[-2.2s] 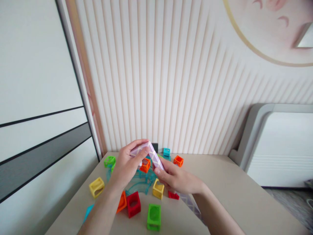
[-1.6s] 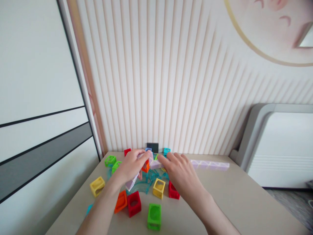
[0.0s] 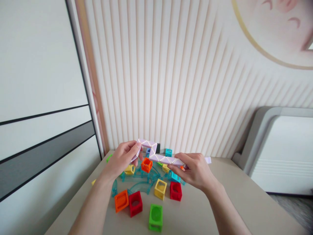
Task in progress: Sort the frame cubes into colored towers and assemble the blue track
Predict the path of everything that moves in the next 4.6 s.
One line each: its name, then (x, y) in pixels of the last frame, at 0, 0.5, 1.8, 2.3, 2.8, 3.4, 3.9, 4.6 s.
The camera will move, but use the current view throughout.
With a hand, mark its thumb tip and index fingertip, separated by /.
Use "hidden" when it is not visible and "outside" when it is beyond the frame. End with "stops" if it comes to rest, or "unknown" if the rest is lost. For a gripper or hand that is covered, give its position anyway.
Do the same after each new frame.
lilac snake puzzle: (160, 158) (160, 154) (168, 161) (167, 153) (165, 146) (173, 141) (173, 139) (158, 154)
left hand: (143, 143)/(142, 154) (143, 142)/(143, 152) (160, 159)/(157, 155) (154, 153)/(160, 146) (151, 146)/(151, 143) (154, 147)/(156, 141) (163, 155)/(156, 136) (159, 150)/(156, 153)
right hand: (170, 164)/(174, 163) (171, 159)/(172, 155) (169, 169)/(166, 154) (170, 158)/(166, 157) (173, 153)/(168, 146) (175, 150)/(172, 146) (177, 147)/(170, 153) (161, 161)/(164, 169)

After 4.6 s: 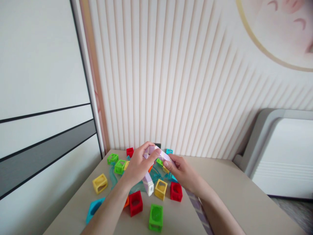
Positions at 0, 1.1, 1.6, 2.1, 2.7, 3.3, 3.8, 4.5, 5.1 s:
lilac snake puzzle: (160, 154) (161, 151) (162, 154) (157, 154) (156, 163) (153, 167) (154, 158) (158, 149) (161, 153)
left hand: (160, 151)/(157, 154) (156, 146)/(154, 154) (158, 149)/(155, 157) (151, 142)/(155, 152) (157, 152)/(152, 160) (152, 152)/(151, 161) (147, 141)/(155, 145) (159, 153)/(158, 137) (161, 156)/(164, 142)
right hand: (163, 161)/(165, 169) (168, 158)/(167, 160) (169, 162)/(168, 165) (166, 158)/(164, 148) (160, 172)/(161, 173) (160, 174)/(159, 161) (162, 160)/(163, 158) (162, 160)/(165, 164) (158, 168)/(161, 171)

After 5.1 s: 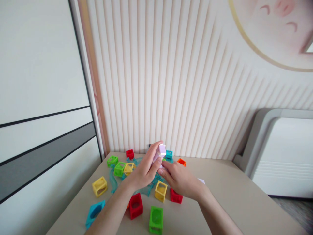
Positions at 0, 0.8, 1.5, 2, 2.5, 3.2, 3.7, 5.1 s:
lilac snake puzzle: (160, 154) (157, 158) (153, 154) (152, 155) (151, 151) (160, 162) (161, 165) (163, 161)
left hand: (160, 157)/(163, 143) (151, 148)/(156, 139) (154, 153)/(152, 137) (152, 156)/(149, 139) (151, 150)/(154, 138) (158, 156)/(163, 147) (161, 150)/(163, 157) (131, 233)/(142, 215)
right hand: (158, 169)/(161, 173) (160, 171)/(163, 174) (159, 168)/(159, 175) (165, 162)/(167, 173) (159, 169)/(160, 167) (172, 152)/(177, 167) (164, 158)/(163, 155) (192, 176)/(189, 174)

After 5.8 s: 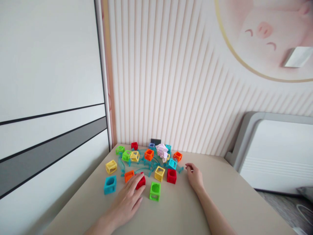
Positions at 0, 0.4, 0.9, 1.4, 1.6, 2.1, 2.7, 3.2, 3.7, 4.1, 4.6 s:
blue frame cube: (172, 164) (172, 164) (172, 164) (172, 164) (172, 164) (172, 164) (172, 164) (176, 161) (172, 162) (176, 160) (179, 159)
left hand: (138, 194)/(145, 187) (150, 164)/(153, 162) (152, 179)/(157, 179) (153, 180)/(157, 182) (153, 181)/(157, 183) (153, 183)/(156, 184) (153, 182)/(155, 185) (153, 183)/(156, 185) (153, 183)/(156, 185) (142, 182)/(148, 180) (109, 194)/(115, 180)
right hand: (188, 166)/(185, 165) (187, 167)/(183, 166) (184, 168)/(181, 167) (183, 168)/(180, 168) (181, 166)/(180, 159) (175, 166)/(174, 158) (174, 168)/(173, 159) (176, 166)/(178, 157) (173, 168)/(174, 157) (176, 166)/(178, 155) (179, 165)/(182, 155)

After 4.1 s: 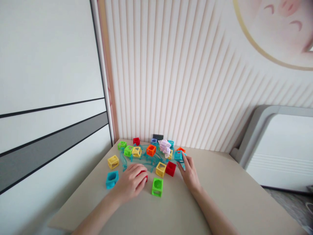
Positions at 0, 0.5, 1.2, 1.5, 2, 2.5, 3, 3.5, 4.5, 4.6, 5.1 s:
blue frame cube: (179, 156) (182, 155) (179, 158) (178, 159) (172, 163) (170, 170) (169, 168) (167, 166) (168, 166) (167, 164) (166, 163)
blue frame cube: (112, 180) (111, 181) (129, 169) (157, 157) (159, 167) (160, 174) (161, 174) (161, 174) (163, 170) (164, 172) (165, 174)
left hand: (144, 178)/(150, 176) (112, 188)/(117, 175) (127, 172)/(127, 159) (155, 160)/(156, 148) (164, 174)/(159, 157) (167, 180)/(165, 161) (167, 180)/(164, 161) (163, 174)/(163, 162) stops
right hand: (179, 163)/(181, 151) (182, 161)/(185, 151) (178, 164)/(181, 153) (178, 165)/(180, 154) (172, 170)/(175, 157) (172, 180)/(172, 164) (173, 176)/(171, 163) (173, 175)/(170, 163) (171, 173)/(172, 157) (171, 173)/(173, 156) (169, 171)/(167, 164)

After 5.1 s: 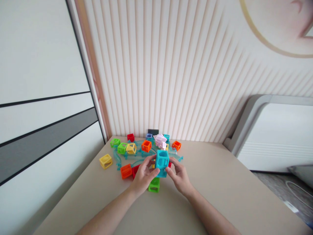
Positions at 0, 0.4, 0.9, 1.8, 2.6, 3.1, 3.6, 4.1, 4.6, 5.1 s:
blue frame cube: (162, 159) (163, 159) (164, 164) (163, 166) (162, 165) (165, 168) (164, 166) (164, 165) (159, 158) (161, 158)
blue frame cube: (161, 170) (161, 170) (159, 166) (161, 168) (160, 167) (161, 168) (161, 168) (161, 170) (152, 164) (152, 164)
blue frame cube: (167, 138) (167, 138) (167, 138) (167, 138) (167, 138) (167, 137) (167, 137) (170, 134) (173, 142) (169, 154)
left hand: (159, 169)/(158, 157) (159, 168)/(159, 158) (159, 173)/(158, 158) (160, 175)/(158, 161) (159, 173)/(157, 160) (161, 176)/(160, 164) (160, 175)/(159, 163) (161, 175)/(158, 162) (155, 168)/(151, 158) (156, 166)/(152, 157)
right hand: (166, 167)/(163, 160) (166, 168)/(163, 160) (167, 171)/(165, 158) (168, 173)/(165, 159) (176, 156)/(169, 149) (165, 137)/(166, 135) (167, 140)/(167, 138) (169, 137)/(171, 132) (173, 147)/(176, 145) (165, 162)/(169, 157)

